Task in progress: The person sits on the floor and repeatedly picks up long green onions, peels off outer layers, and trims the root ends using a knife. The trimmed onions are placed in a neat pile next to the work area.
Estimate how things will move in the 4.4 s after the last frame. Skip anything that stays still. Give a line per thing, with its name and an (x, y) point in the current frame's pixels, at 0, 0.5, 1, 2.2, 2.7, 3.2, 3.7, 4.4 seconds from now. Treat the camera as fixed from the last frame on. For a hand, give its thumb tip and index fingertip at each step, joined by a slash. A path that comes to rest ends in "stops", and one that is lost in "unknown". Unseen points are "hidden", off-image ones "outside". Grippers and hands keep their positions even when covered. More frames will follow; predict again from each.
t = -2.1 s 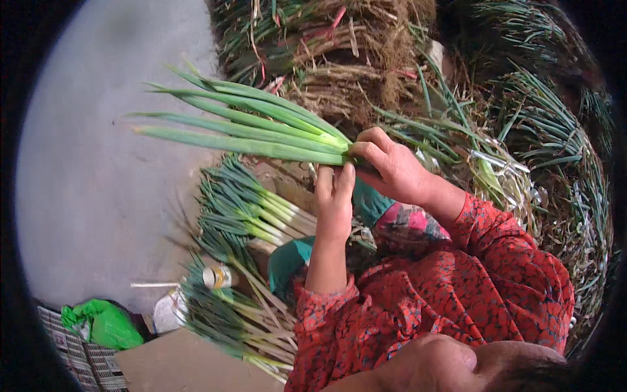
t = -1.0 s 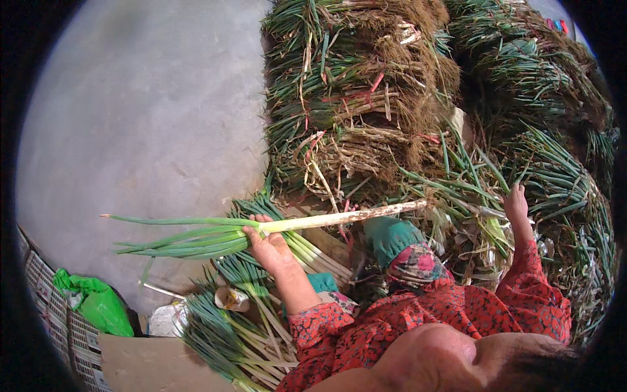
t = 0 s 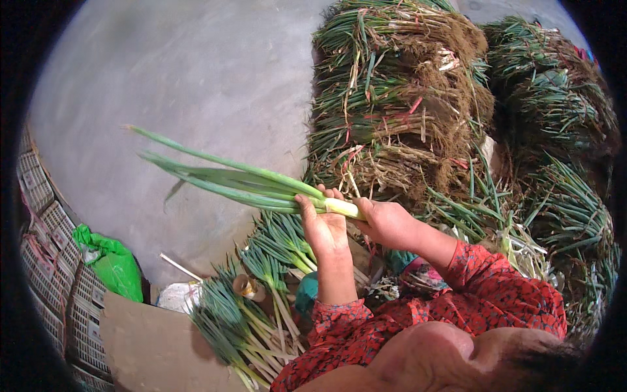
long green onion with thick white stalk: (315, 200) (299, 209) (342, 188) (322, 230) (329, 235) (341, 238) (298, 254) (290, 238)
left hand: (295, 197)/(310, 188) (291, 209)/(302, 204) (332, 197)/(336, 181) (279, 219)/(294, 225) (285, 221)/(299, 227) (296, 219)/(310, 233) (256, 231)/(265, 243) (272, 217)/(274, 220)
right hand: (357, 226)/(361, 207) (359, 220)/(358, 253) (385, 176)/(391, 186) (506, 181)/(504, 190) (508, 201)/(510, 205) (513, 224)/(516, 213) (550, 226)/(551, 221) (362, 283)/(363, 277)

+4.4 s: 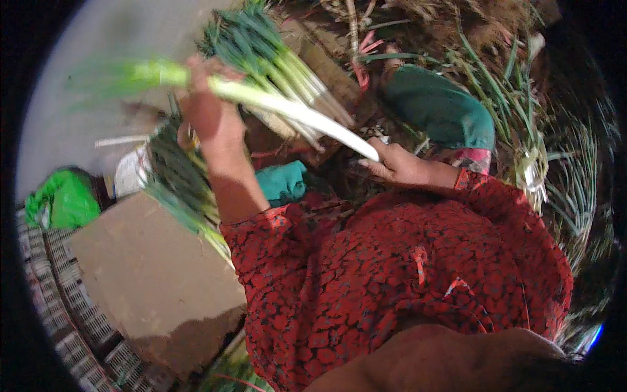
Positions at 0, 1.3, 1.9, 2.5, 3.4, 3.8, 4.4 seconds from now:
long green onion with thick white stalk: (240, 93) (297, 100) (293, 90) (308, 65) (305, 63) (310, 78) (293, 82)
left hand: (197, 65)/(203, 66) (274, 167)/(282, 142) (291, 171)/(290, 144) (319, 166)/(308, 154) (294, 110)/(285, 110) (290, 99)/(277, 103) (293, 95)/(290, 95)
right hand: (363, 165)/(364, 150) (317, 122)/(316, 114) (300, 98)/(304, 106) (334, 82)/(332, 88) (318, 93)/(321, 90) (325, 104)/(333, 101) (303, 102)/(311, 95)

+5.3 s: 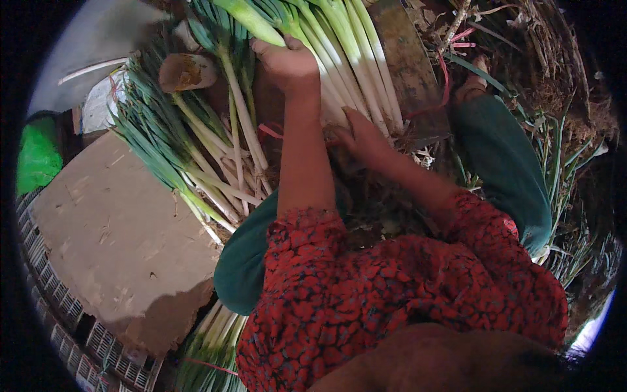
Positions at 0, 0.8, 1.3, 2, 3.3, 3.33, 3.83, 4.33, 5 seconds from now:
long green onion with thick white stalk: (279, 41) (320, 82) (314, 68) (319, 58) stops
slender long green onion: hidden hidden hidden hidden (599, 123) (597, 143) (560, 213) (567, 256) (562, 251)
left hand: (294, 36)/(268, 34) (324, 76)/(304, 70) (321, 83)/(304, 90) (320, 82)/(305, 88) (517, 95)/(508, 90) (529, 102)/(521, 100) (576, 209)/(571, 194) (578, 257)/(577, 229) (576, 251)/(571, 227)
right hand: (339, 128)/(346, 106) (356, 121)/(363, 121) (352, 144)/(351, 142) (356, 101)/(355, 96) (581, 238)/(574, 226) (576, 256)/(569, 243) (507, 280)/(509, 268) (556, 276)/(559, 264) (543, 284)/(539, 275)

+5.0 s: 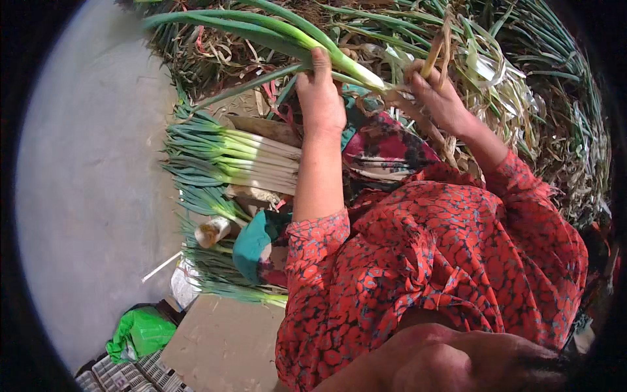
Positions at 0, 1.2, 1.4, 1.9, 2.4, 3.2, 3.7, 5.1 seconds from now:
slender long green onion: (338, 61) (291, 84) (289, 89) (206, 144) (221, 135) (204, 181) (214, 173) (181, 221)
left hand: (312, 52)/(322, 49) (285, 72)/(307, 79) (250, 70)/(277, 84) (135, 165)/(166, 166) (141, 149)/(198, 136) (120, 216)/(137, 200) (117, 219)/(147, 191) (130, 240)/(141, 227)
right hand: (410, 75)/(403, 80) (342, 135)/(326, 122) (395, 129)/(396, 129) (493, 127)/(492, 111) (280, 85)/(281, 106) (441, 88)/(436, 55) (291, 144)/(298, 145) (319, 194)/(321, 197)

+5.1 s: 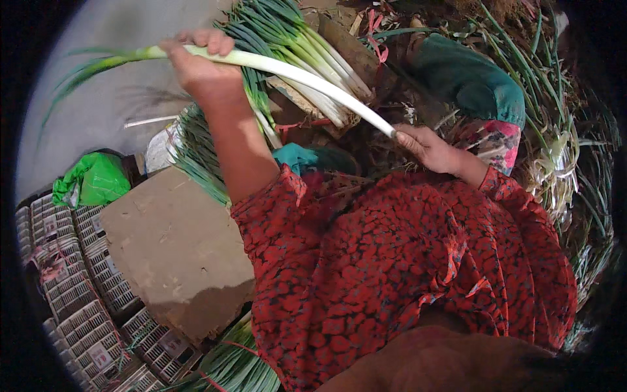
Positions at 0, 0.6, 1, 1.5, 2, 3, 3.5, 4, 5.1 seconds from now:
slender long green onion: (240, 59) (260, 71) (282, 73) (279, 71) (279, 71) (279, 71) (279, 71) (279, 71) hidden
large leafy green onion: hidden hidden hidden hidden hidden hidden outside (472, 0) (504, 32)
left hand: (159, 45)/(184, 39) (249, 54)/(241, 61) (296, 71)/(290, 73) (284, 64)/(278, 59) (339, 96)/(332, 85) (343, 89)/(340, 81) (362, 84)/(359, 77) (385, 86)/(377, 82) (491, 6)/(489, 11)
right hand: (399, 137)/(393, 140) (386, 162)/(386, 156) (383, 163)/(384, 158) (386, 164)/(389, 157) (417, 25)/(413, 29) outside outside (543, 111)/(542, 103) (546, 174)/(562, 154)

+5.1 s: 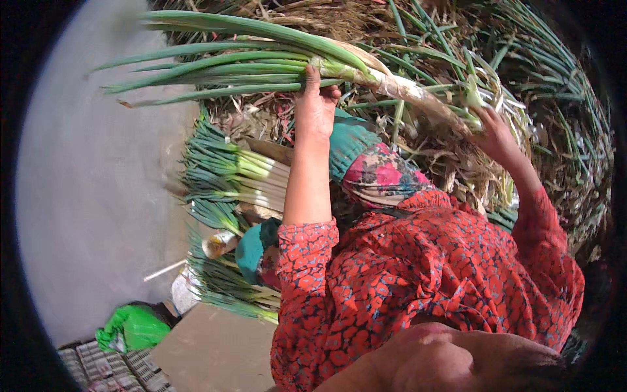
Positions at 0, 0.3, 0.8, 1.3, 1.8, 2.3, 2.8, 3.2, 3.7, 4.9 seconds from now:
large leafy green onion: (338, 71) (355, 61) (319, 77) (292, 70) (301, 45) (307, 97) (304, 101) (310, 102) (256, 127) (276, 173)
left hand: (306, 68)/(317, 66) (337, 59)/(343, 50) (286, 70)/(285, 72) (241, 83)/(257, 68) (397, 134)/(391, 127) (284, 108)/(290, 81) (282, 104)/(291, 80) (281, 95)/(288, 84) (203, 137)/(213, 123) (189, 177)/(217, 179)
right hand: (471, 136)/(472, 104) (391, 86)/(397, 54) (425, 104)/(424, 90) (458, 106)/(461, 81) (383, 108)/(387, 82) (382, 117)/(380, 83) (313, 114)/(311, 93) (329, 98)/(333, 91) (512, 131)/(518, 130) (455, 119)/(458, 110)

